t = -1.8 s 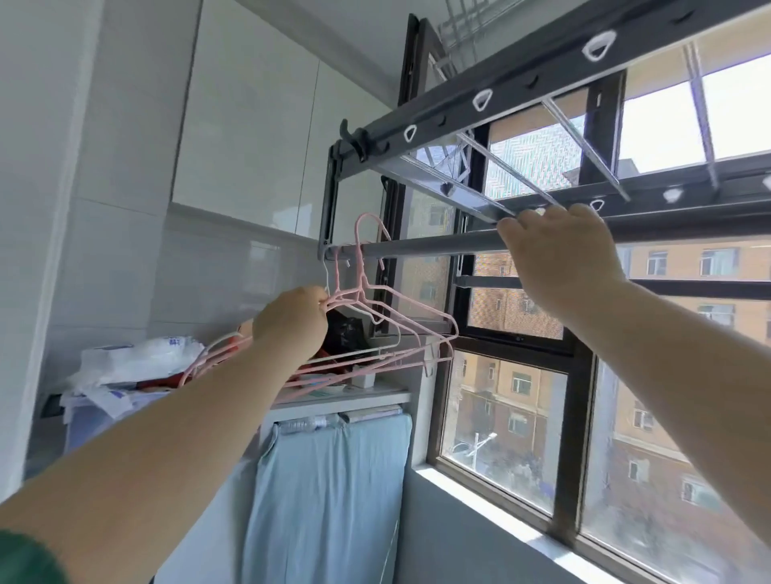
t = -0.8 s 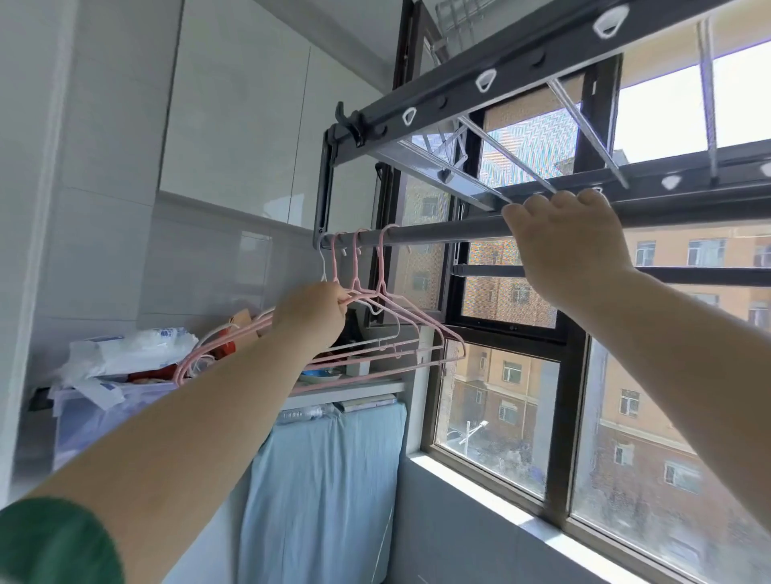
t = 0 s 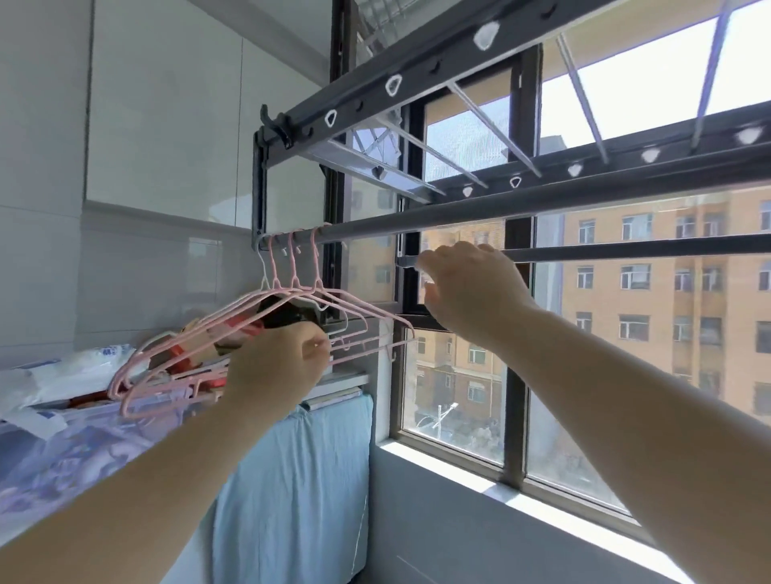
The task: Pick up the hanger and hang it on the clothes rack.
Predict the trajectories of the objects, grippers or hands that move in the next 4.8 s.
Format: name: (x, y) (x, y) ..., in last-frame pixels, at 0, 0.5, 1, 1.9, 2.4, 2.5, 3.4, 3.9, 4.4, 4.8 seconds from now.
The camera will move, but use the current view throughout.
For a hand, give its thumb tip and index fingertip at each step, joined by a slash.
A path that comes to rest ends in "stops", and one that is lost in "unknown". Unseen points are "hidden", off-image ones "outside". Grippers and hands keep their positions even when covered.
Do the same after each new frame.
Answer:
left hand: (327, 335)/(331, 339) outside unknown
right hand: (428, 272)/(412, 258) outside unknown

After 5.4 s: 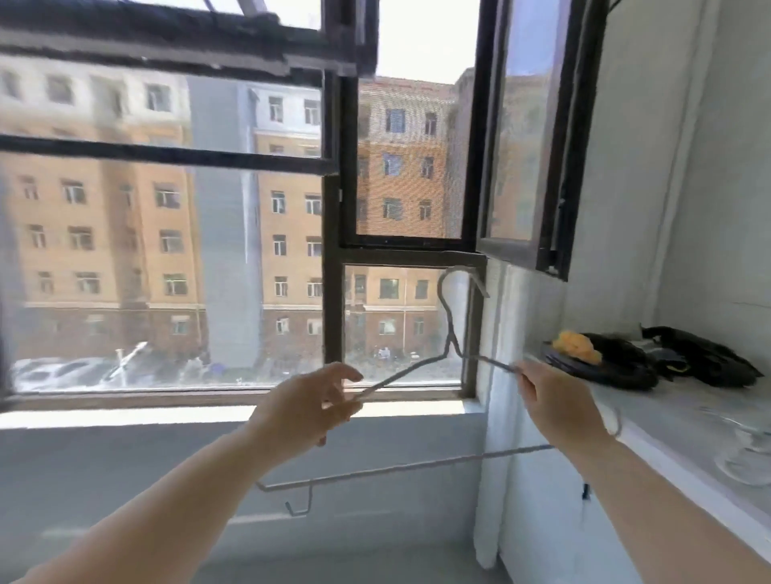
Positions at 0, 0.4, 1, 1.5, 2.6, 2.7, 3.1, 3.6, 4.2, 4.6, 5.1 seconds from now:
grey wire hanger: (446, 403) outside outside hidden outside outside outside stops
left hand: (361, 398)/(365, 391) outside unknown
right hand: (516, 369)/(508, 367) (68, 373)/(63, 377) outside unknown

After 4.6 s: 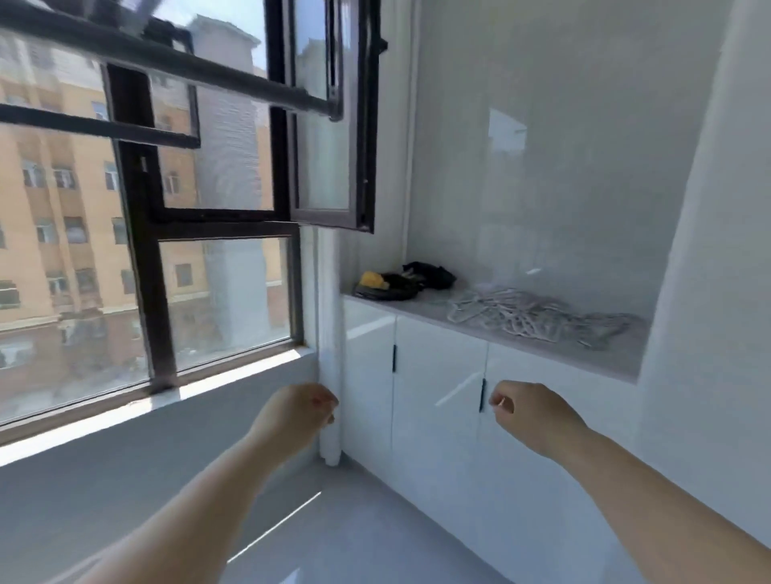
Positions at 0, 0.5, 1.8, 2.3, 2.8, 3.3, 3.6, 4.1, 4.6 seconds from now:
grey wire hanger: hidden hidden (570, 322) (571, 309) (566, 292) (489, 307) (383, 329) outside hidden
left hand: (328, 398)/(338, 409) (454, 358)/(456, 366) (537, 320)/(526, 322) (532, 300)/(536, 302) (511, 286)/(521, 287) (431, 298)/(440, 300) (337, 332)/(339, 335) outside unknown
right hand: (495, 398)/(487, 401) (569, 376)/(562, 379) (576, 347)/(573, 358) (577, 349)/(575, 360) (579, 317)/(584, 303) (500, 279)/(496, 280) (389, 295)/(383, 300) outside unknown

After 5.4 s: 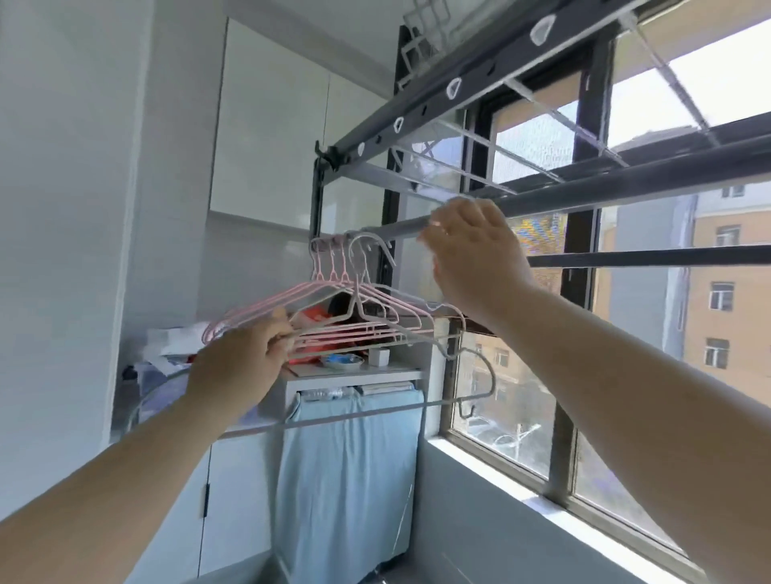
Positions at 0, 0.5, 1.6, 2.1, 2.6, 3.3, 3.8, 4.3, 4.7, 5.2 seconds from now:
grey wire hanger: (349, 367) (366, 314) (394, 324) stops
left hand: (289, 326)/(295, 326) (306, 273)/(312, 282) (356, 302)/(355, 285) (510, 393)/(518, 396) unknown
right hand: (438, 248)/(419, 220) (459, 216)/(450, 199) (466, 222)/(447, 201) (741, 373)/(697, 347) unknown

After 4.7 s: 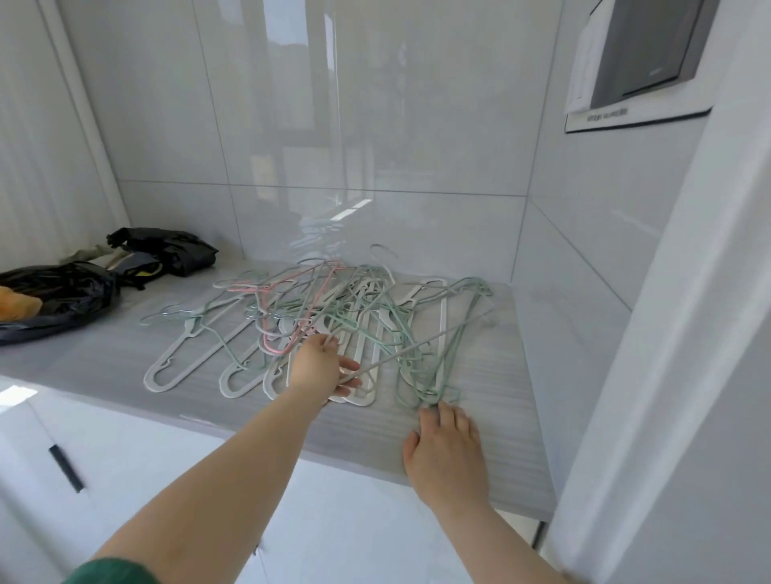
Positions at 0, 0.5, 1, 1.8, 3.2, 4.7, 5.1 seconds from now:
grey wire hanger: (395, 323) (352, 325) (53, 394) hidden hidden hidden hidden
left hand: (330, 343)/(338, 339) (221, 325)/(244, 324) outside unknown
right hand: (414, 461)/(425, 450) (418, 430)/(421, 401) (248, 301)/(261, 261) unknown

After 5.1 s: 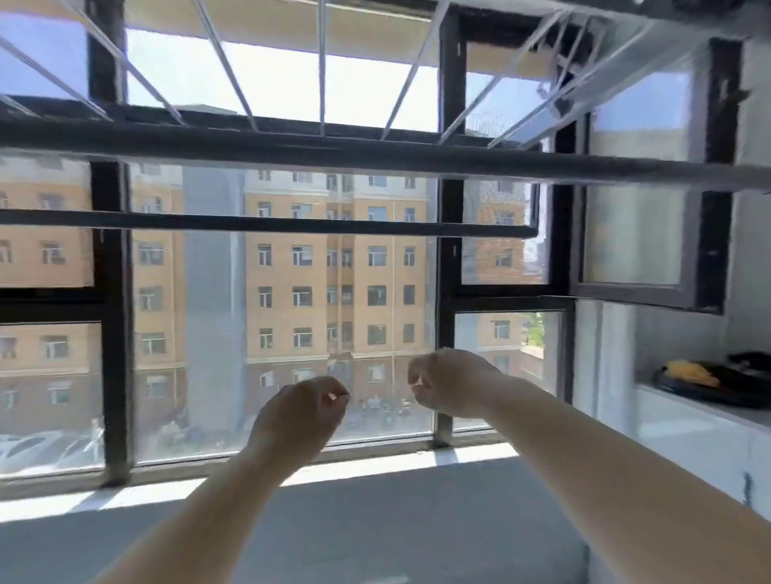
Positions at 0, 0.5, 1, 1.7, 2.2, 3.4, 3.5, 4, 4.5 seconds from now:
left hand: (343, 389)/(350, 392) (691, 467)/(714, 487) outside outside outside outside outside outside (729, 429)/(757, 430)
right hand: (411, 380)/(405, 378) outside outside outside outside outside outside outside outside

